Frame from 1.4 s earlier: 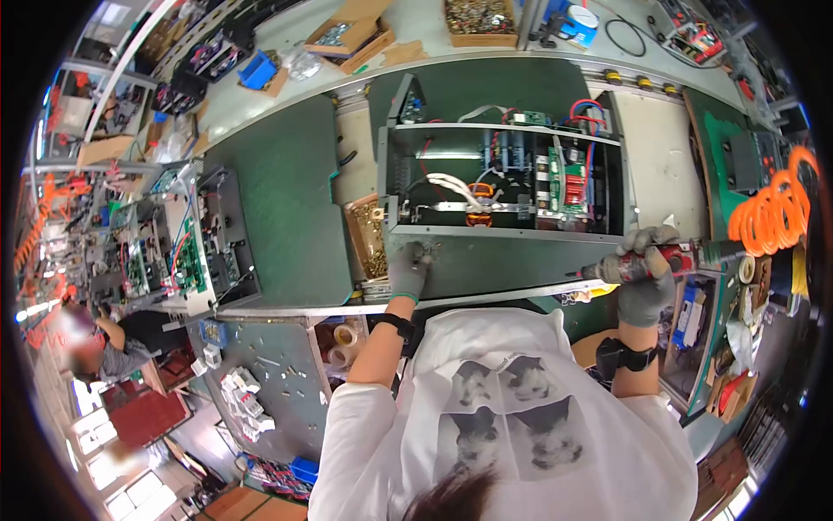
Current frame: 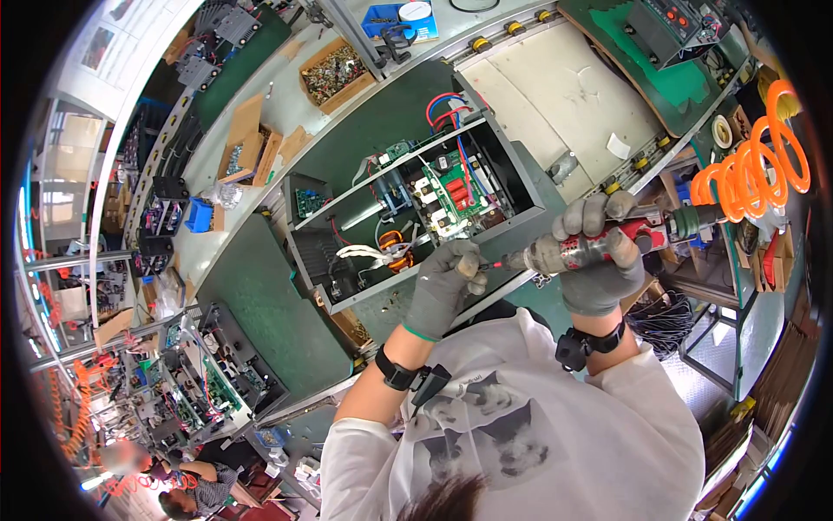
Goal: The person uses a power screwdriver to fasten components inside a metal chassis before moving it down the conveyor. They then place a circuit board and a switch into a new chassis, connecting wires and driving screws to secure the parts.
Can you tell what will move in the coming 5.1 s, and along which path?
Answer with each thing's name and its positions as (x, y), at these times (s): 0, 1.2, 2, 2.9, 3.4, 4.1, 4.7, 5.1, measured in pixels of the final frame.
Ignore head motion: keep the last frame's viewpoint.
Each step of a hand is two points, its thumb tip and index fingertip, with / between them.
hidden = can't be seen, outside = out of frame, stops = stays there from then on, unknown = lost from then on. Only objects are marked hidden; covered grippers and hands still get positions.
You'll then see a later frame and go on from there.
red pneumatic screwdriver: (599, 247) (643, 260) (628, 251) (562, 182) (481, 151) (448, 165) (432, 163) (426, 162)
left hand: (468, 255)/(474, 251) (485, 195)/(483, 184) (463, 201)/(467, 191) (421, 190)/(429, 189) (423, 193)/(431, 190) (426, 190)/(424, 190) (427, 195)/(437, 183) (419, 191)/(431, 186)
right hand: (616, 240)/(615, 207) (663, 253)/(661, 229) (639, 238)/(639, 217) (574, 168)/(577, 145) (451, 155)/(461, 131) (413, 181)/(409, 161) (405, 173)/(407, 151) (400, 176)/(400, 151)

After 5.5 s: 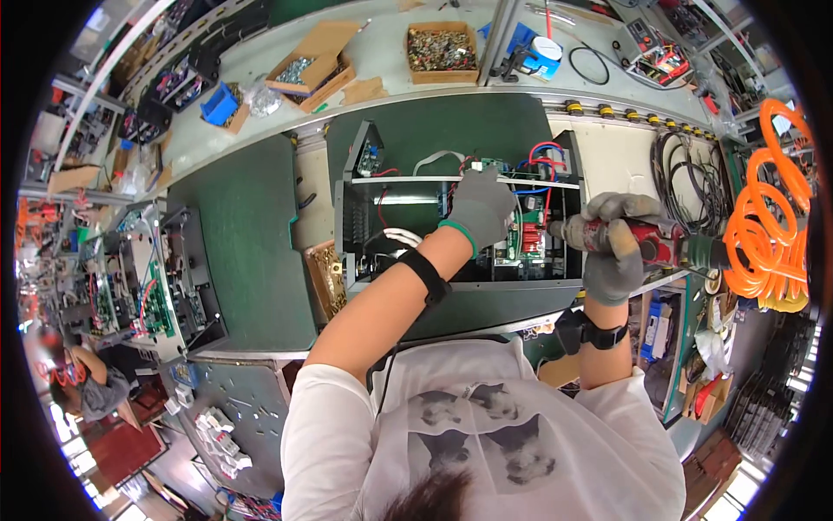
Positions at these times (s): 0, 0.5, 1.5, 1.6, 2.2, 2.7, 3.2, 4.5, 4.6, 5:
red pneumatic screwdriver: (625, 240) (647, 302) (642, 322) (645, 325) (658, 335) (662, 330) (661, 327) (671, 280) (664, 262) (647, 245)
left hand: (497, 218)/(499, 215) (415, 243)/(419, 230) (413, 316)/(420, 310) (440, 320)/(449, 312) (543, 318)/(540, 308) (551, 305)/(548, 305) (553, 268)/(543, 255) (550, 223)/(549, 220) stops
right hand: (612, 227)/(631, 207) (651, 299)/(661, 280) (641, 314)/(651, 299) (642, 315)/(652, 298) (671, 338)/(676, 314) (673, 331)/(676, 308) (682, 330)/(684, 308) (676, 275)/(680, 261) (669, 254)/(673, 242) (647, 234)/(655, 224)

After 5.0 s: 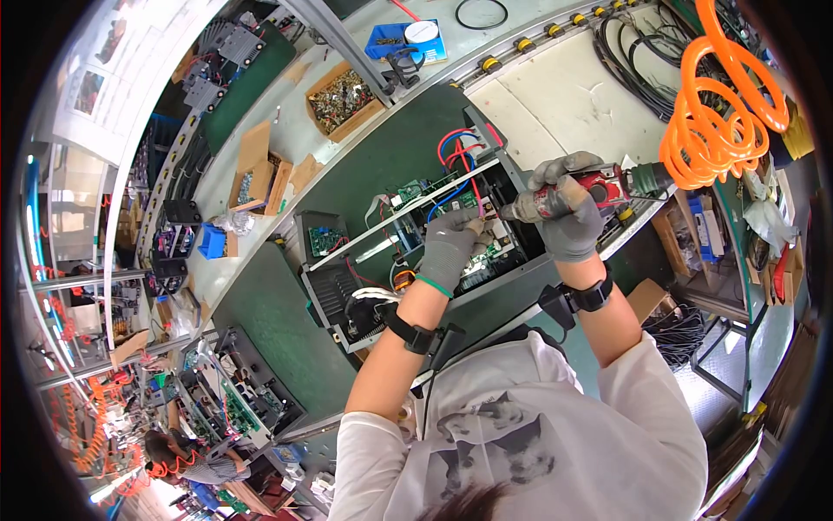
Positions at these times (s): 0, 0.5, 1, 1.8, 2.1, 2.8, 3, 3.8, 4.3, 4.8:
red pneumatic screwdriver: (573, 197) (551, 185) (526, 192) (496, 187) (487, 189) (497, 126) (492, 112) (584, 214) (597, 225) (584, 230)
left hand: (479, 220)/(482, 213) (463, 239)/(479, 215) (469, 234)/(478, 212) (455, 234)/(470, 216) (451, 233)/(467, 213) (333, 314)/(325, 309) (324, 299)/(323, 298) (351, 309)/(328, 292) (414, 324)/(396, 325) (385, 351)/(380, 347)
right hand: (564, 184)/(573, 164) (529, 183)/(537, 161) (491, 204)/(492, 178) (464, 200)/(465, 182) (457, 203)/(456, 183) (478, 142)/(491, 134) (478, 131)/(490, 125) (546, 209)/(560, 192) (566, 211)/(583, 203) (557, 215)/(578, 206)

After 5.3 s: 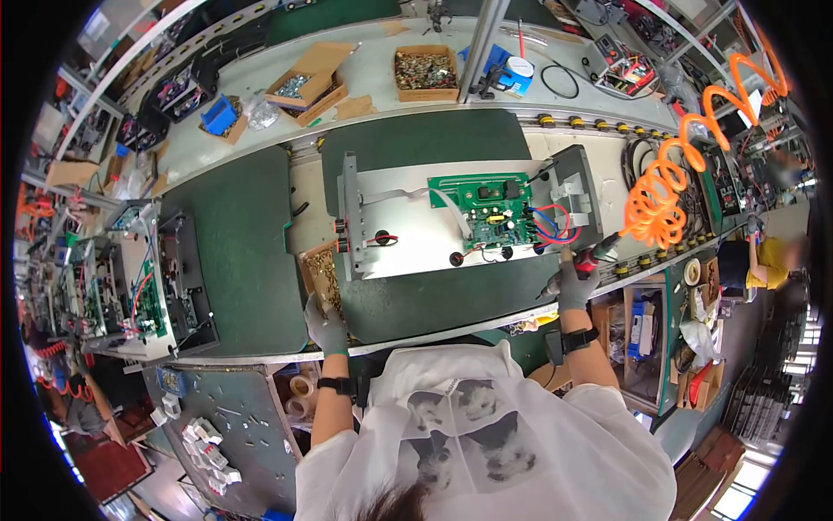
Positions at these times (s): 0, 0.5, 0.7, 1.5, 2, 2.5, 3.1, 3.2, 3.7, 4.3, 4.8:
red pneumatic screwdriver: (581, 266) (542, 302) (544, 301) (571, 337) (512, 314) (395, 305) (420, 312) (433, 317) (499, 339) (500, 339) (490, 341)
metal chassis with circuit boards: (458, 219) (478, 211) (483, 201) (654, 187) (632, 250) stops
metal chassis with circuit boards: (154, 284) (154, 284) (154, 284) (154, 284) (154, 284) (152, 285) (264, 256) (294, 248) (383, 235) (392, 242) (382, 240)
green conveyor pallet: (440, 224) (467, 208) (474, 199) (582, 193) (605, 226) stops
green conveyor pallet: (232, 254) (232, 254) (232, 254) (232, 254) (235, 256) (245, 254) (366, 234) (387, 227) (453, 215) stops
white circuit breaker switch: hidden hidden hidden hidden (131, 329) (131, 329) (131, 329) (131, 329) (131, 329) (337, 291) (467, 265)
left hand: (325, 305)/(313, 294) (367, 259)/(343, 230) (368, 257)/(341, 230) (553, 281)/(541, 224) (269, 308)/(243, 300) (262, 343)/(232, 326) (360, 346)/(351, 332) (365, 354)/(360, 342) (318, 329)/(306, 299) (289, 347)/(291, 284) (453, 329)/(457, 236)
right hand: (563, 254)/(576, 253) (527, 292)/(537, 292) (531, 290)/(539, 290) (563, 321)/(573, 316) (497, 298)/(509, 291) (376, 310)/(384, 293) (405, 317)/(411, 304) (414, 318)/(423, 303) (508, 313)/(494, 311) (487, 328)/(493, 321) (475, 329)/(489, 312)

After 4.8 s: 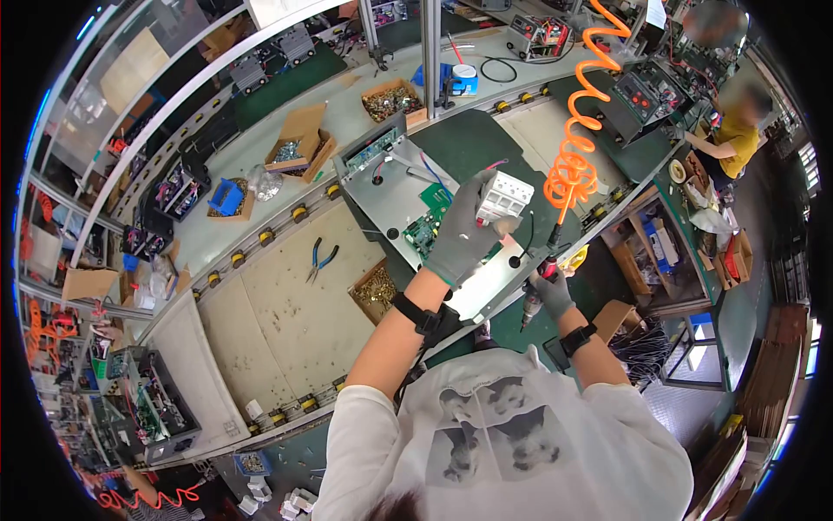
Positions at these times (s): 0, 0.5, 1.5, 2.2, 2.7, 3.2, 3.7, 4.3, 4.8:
red pneumatic screwdriver: (543, 277) (541, 274) (540, 268) (539, 266) (542, 270) (541, 277) (543, 277) (547, 274) (600, 276)
metal chassis with circuit boards: (429, 221) (429, 221) (435, 220) (437, 226) (440, 229) (441, 228) (435, 228) (436, 221) (468, 199)
white circuit breaker switch: (504, 199) (500, 266) (495, 269) (478, 275) (487, 283) (490, 283) (493, 282) hidden hidden
left hand: (519, 229)/(491, 171) (489, 276)/(491, 251) (504, 284)/(493, 251) (492, 292)/(490, 260) (493, 301)/(497, 258) (490, 326)/(504, 265) (487, 306)/(491, 256) (496, 303)/(493, 268) (535, 291)/(537, 247)
right hand: (527, 272)/(531, 256) (526, 272)/(530, 263) (523, 272)/(529, 256) (524, 271)/(530, 256) (528, 280)/(530, 261) (519, 291)/(530, 258) (521, 293)/(532, 256) (527, 286)/(536, 263) (587, 270)/(591, 257)

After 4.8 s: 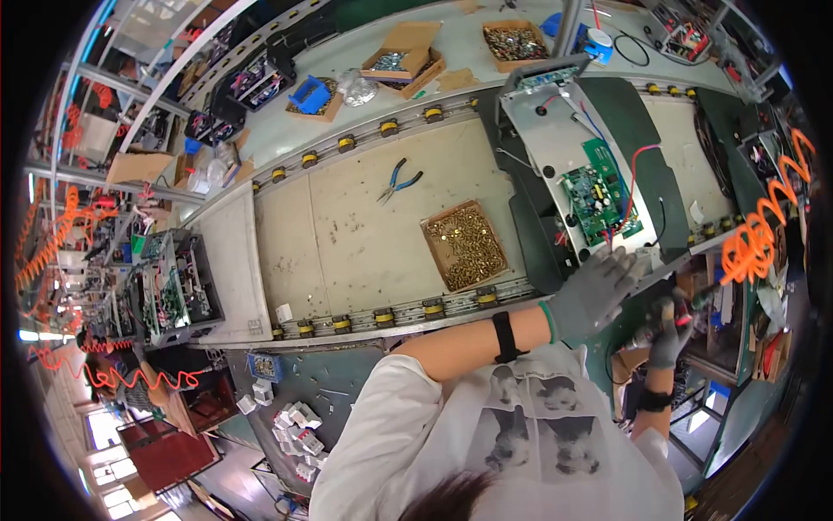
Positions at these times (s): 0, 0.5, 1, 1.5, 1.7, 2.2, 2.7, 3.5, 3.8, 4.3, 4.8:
red pneumatic screwdriver: (674, 317) (533, 291) (444, 311) (455, 298) (465, 299) (509, 330) (584, 378) (613, 394) (615, 396) (658, 379) (642, 341)
metal chassis with circuit boards: (579, 176) (597, 180) (597, 180) (597, 180) (597, 180) (597, 180) (597, 180) (597, 180) (597, 180) (597, 180) (593, 201)
left hand: (616, 307)/(638, 265) (510, 317)/(509, 284) (410, 297)/(407, 283) (359, 287)/(353, 278) (357, 291)/(353, 282) (341, 257)/(342, 249) (513, 300)/(518, 282) (601, 338)/(598, 331) (606, 342)/(603, 328) (647, 323)/(650, 273) (628, 280)/(638, 252)
right hand: (666, 304)/(674, 292) (541, 356)/(544, 341) (461, 337)/(465, 313) (443, 309)/(457, 298) (457, 319)/(470, 311) (492, 347)/(512, 345) (573, 404)/(581, 385) (613, 419)/(610, 401) (612, 420)/(612, 402) (656, 396)/(650, 379) (640, 356)/(637, 333)

